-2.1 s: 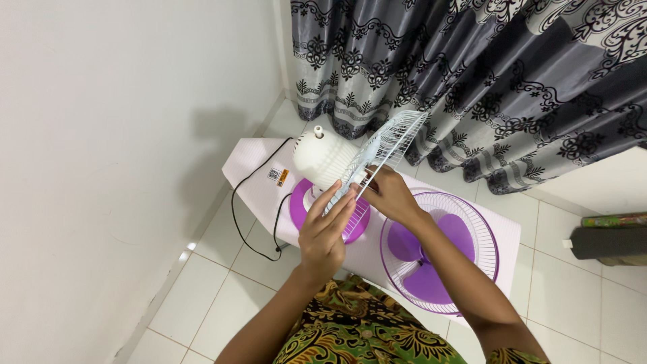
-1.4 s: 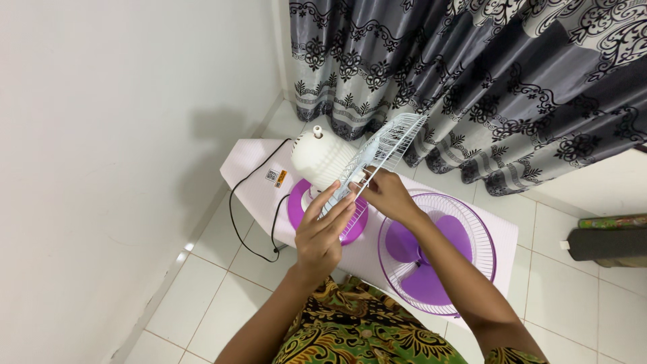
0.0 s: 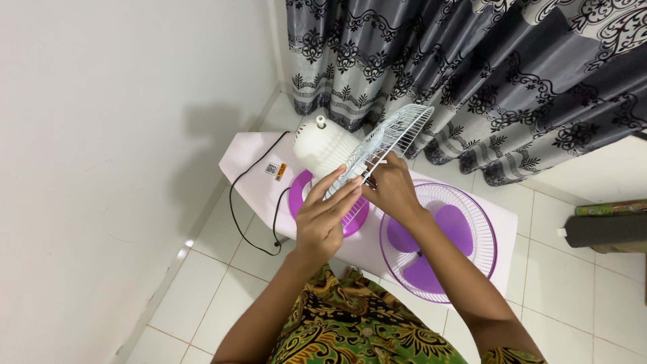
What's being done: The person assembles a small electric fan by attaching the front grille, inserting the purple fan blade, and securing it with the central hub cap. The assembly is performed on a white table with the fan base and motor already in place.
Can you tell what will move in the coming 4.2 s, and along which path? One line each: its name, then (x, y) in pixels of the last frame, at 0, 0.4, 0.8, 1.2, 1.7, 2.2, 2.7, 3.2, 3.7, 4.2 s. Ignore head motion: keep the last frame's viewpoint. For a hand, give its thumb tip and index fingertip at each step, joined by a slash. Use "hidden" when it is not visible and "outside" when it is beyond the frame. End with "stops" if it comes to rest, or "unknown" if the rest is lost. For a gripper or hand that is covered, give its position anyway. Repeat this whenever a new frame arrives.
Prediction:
purple three-blade fan propeller: (428, 244) (428, 244) (428, 244) (428, 244) (428, 244) (428, 244) (443, 233) (458, 223) (518, 199) (523, 199)
left hand: (341, 205)/(359, 187) (337, 202)/(356, 184) (341, 201)/(358, 184) (343, 209)/(358, 184) (394, 238)/(411, 218) (437, 213)/(439, 201) (432, 221)/(428, 201) (440, 198)/(429, 185) (481, 190)/(480, 179) (485, 208)/(485, 187)
right hand: (360, 184)/(368, 175) (359, 177)/(363, 173) (358, 183)/(359, 169) (360, 184)/(370, 177) (375, 169)/(380, 163) (490, 199)/(486, 189) (472, 248)/(478, 239) (491, 250)/(492, 235) (575, 249)/(574, 230) (583, 245)/(591, 230)

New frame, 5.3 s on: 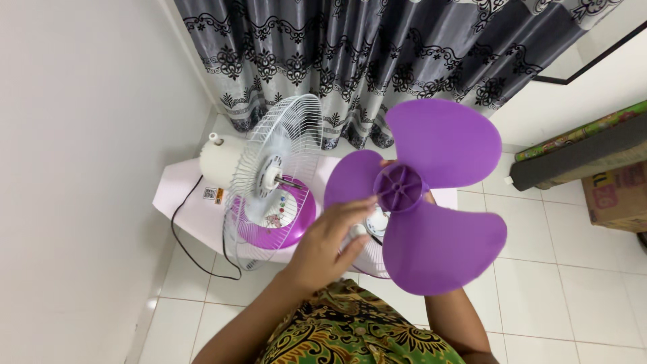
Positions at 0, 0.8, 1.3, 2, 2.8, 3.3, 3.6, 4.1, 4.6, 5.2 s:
purple three-blade fan propeller: (399, 188) (371, 194) (382, 187) (333, 199) (329, 198) (321, 196) (322, 195) (319, 187) (338, 205) (341, 209)
left hand: (375, 241)/(374, 205) (311, 218)/(292, 180) (254, 202)/(242, 155) (252, 209)/(249, 165) (256, 213)/(255, 167) (257, 211)/(256, 166) (261, 213)/(260, 167) (270, 224)/(262, 180) (228, 177)/(205, 150) (258, 194)/(250, 164)
right hand: (395, 197)/(399, 172) (364, 201)/(370, 175) (380, 198)/(391, 170) (324, 216)/(327, 189) (317, 211)/(320, 187) (302, 212)/(309, 184) (305, 207)/(313, 181) (303, 204)/(304, 182) (325, 209)/(329, 202) (324, 213)/(324, 211)

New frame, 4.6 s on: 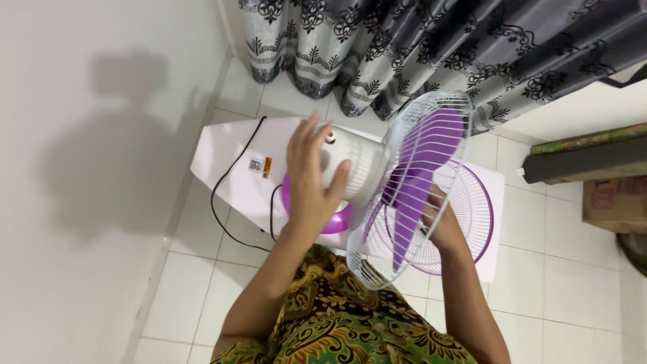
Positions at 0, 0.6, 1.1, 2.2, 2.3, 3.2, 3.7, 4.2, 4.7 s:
purple three-blade fan propeller: (404, 187) (408, 193) (401, 187) (393, 181) (390, 181) (384, 168) stops
white round hub cap: (403, 212) (403, 212) (403, 212) (403, 212) (403, 212) (403, 212) (403, 212) (416, 210) (481, 221)
left hand: (350, 159)/(330, 123) (384, 186)/(371, 145) (403, 214)/(392, 158) (425, 243)/(426, 184) (422, 244)/(422, 183) (502, 249)/(511, 221) (427, 219)/(427, 208) (429, 208)/(429, 197) (553, 261)/(574, 221)
right hand: (411, 197)/(409, 188) (413, 203)/(407, 198) (410, 202)/(404, 180) (404, 203)/(413, 169) (404, 203)/(411, 168) (513, 223)/(527, 200) (431, 231)/(430, 213) (435, 219)/(432, 207) (519, 234)/(515, 216)

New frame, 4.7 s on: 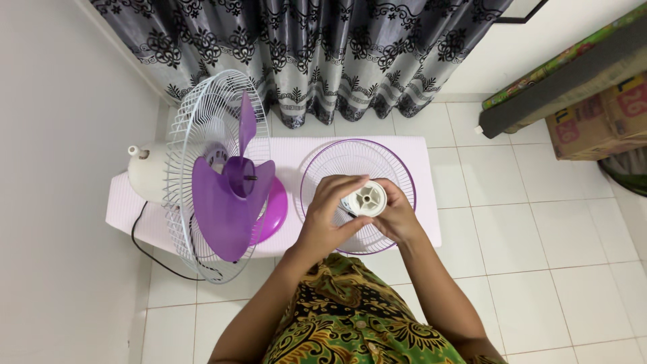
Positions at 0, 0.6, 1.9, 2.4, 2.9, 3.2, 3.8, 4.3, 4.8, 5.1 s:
white round hub cap: (369, 199) (336, 204) (232, 197) (234, 193) (238, 182) (251, 181) (263, 179) (262, 182) (259, 204) (259, 204)
table fan body with white rear grille and purple base: (190, 178) (190, 178) (190, 178) (190, 178) (190, 178) (190, 178) (217, 186) (223, 178) (205, 170) (149, 173)
left hand: (372, 222)/(364, 180) (338, 234)/(318, 198) (167, 243)/(118, 214) (169, 238)/(123, 209) (178, 250)/(131, 217) (173, 244)/(167, 236) (218, 210)/(198, 198) (223, 202)/(219, 194) (221, 182)/(227, 173) (172, 193)/(178, 178)
right hand: (373, 203)/(368, 186) (347, 205)/(341, 189) (233, 208)/(232, 187) (239, 201)/(236, 191) (242, 192)/(243, 174) (257, 183)/(254, 171) (276, 173)/(263, 169) (275, 182)/(266, 174) (270, 203)/(265, 191) (265, 210)/(267, 195)

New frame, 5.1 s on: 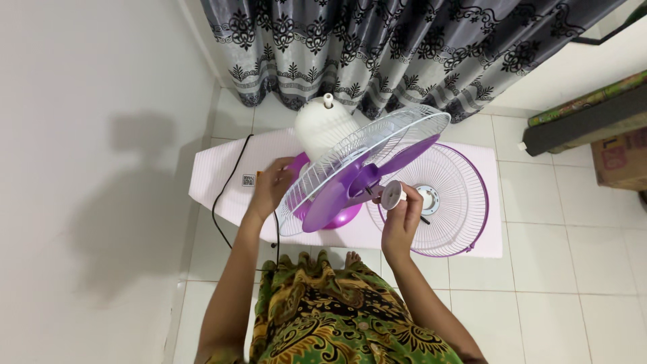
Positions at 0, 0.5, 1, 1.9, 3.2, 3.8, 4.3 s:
white round hub cap: (393, 195) (377, 190) (376, 188) (376, 183) (377, 183) (374, 194) hidden
left hand: (293, 173)/(296, 160) (321, 203)/(281, 161) (320, 202)/(294, 172) (320, 200)/(296, 176) (327, 202)/(303, 178) (325, 202)/(300, 177) (333, 205)/(306, 177)
right hand: (401, 201)/(398, 186) (368, 197)/(381, 185) (367, 194)/(380, 183) (370, 196)/(379, 185) (376, 185)/(381, 181) (401, 179)/(381, 187) (372, 211)/(374, 207)

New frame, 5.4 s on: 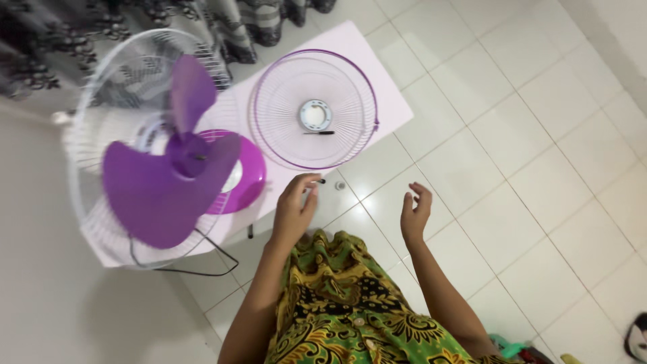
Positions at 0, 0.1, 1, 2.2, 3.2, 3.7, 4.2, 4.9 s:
white round hub cap: (340, 185) (340, 185) (352, 191) (394, 191) (251, 294) (241, 230) (207, 217) (203, 217)
left hand: (317, 191)/(318, 176) (324, 188)/(327, 175) (349, 196)/(347, 182) (393, 199)/(387, 178) (280, 293)/(241, 244) (234, 269)/(205, 249) (160, 270)/(69, 284) (155, 272)/(99, 272)
right hand: (408, 194)/(411, 186) (409, 194)/(412, 187) (351, 205)/(343, 185) (383, 197)/(388, 178) (275, 268)/(282, 228) (260, 222)/(251, 189) (219, 215)/(219, 195) (213, 207)/(218, 197)

